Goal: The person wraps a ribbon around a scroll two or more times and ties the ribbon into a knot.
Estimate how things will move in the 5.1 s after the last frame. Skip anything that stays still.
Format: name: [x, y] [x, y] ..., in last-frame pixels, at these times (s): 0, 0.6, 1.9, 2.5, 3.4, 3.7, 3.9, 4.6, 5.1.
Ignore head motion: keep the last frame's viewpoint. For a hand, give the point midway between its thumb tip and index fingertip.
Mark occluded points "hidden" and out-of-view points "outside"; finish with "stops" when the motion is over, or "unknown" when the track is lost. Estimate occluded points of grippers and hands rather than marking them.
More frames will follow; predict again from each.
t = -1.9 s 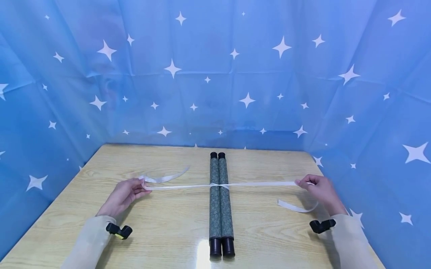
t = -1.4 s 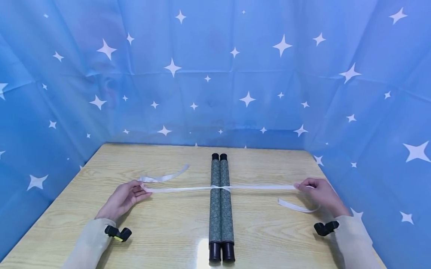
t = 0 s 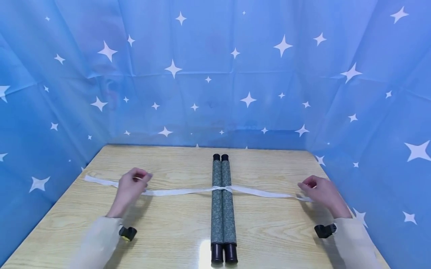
left hand: [154, 175] [200, 188] [203, 193] [211, 189] [226, 175] [229, 174] [231, 172] [232, 170] [227, 170]
right hand: [306, 186] [317, 196] [329, 201] [317, 186] [289, 167] [278, 162] [270, 159] [247, 155] [231, 156]

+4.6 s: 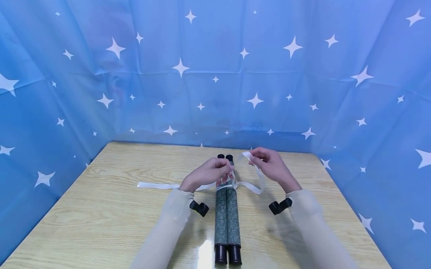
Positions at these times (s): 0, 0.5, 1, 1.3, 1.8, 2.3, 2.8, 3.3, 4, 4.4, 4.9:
left hand: [238, 172] [233, 171] [230, 170] [233, 169] [235, 171] [234, 171] [226, 165] [220, 167] [217, 174] [216, 170] [213, 167]
right hand: [254, 156] [237, 157] [235, 168] [241, 168] [234, 176] [236, 180] [237, 179] [239, 178] stops

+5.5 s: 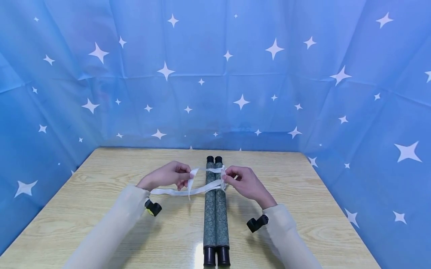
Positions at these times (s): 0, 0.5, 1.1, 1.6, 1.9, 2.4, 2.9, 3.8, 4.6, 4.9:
left hand: [197, 180] [209, 196] [231, 209] [225, 205] [220, 180] [225, 177] [222, 174] [213, 172] stops
right hand: [227, 178] [227, 179] [227, 180] [227, 180] [226, 179] [225, 178] [223, 177] [226, 206] [248, 208] [261, 213]

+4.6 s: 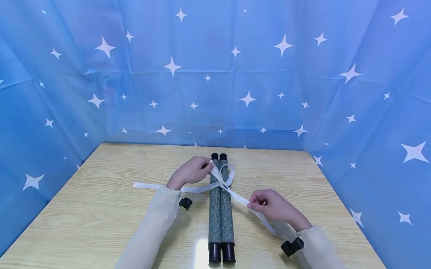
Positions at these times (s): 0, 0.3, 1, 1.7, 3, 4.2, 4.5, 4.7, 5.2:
left hand: [217, 170] [217, 170] [212, 170] [209, 174] [231, 186] [229, 179] stops
right hand: [254, 206] [267, 211] [290, 222] [295, 217] [232, 176] stops

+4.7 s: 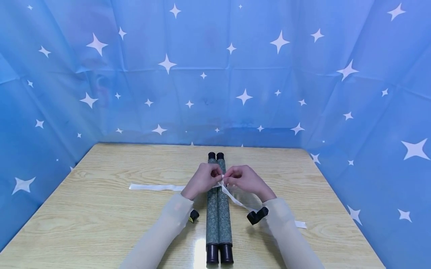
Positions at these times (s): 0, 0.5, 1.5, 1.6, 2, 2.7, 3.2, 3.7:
left hand: [228, 177] [227, 176] [215, 180] [213, 181] [207, 178] [199, 173] [196, 175] unknown
right hand: [230, 179] [229, 179] [233, 177] [235, 176] [244, 171] [256, 174] [260, 177] unknown

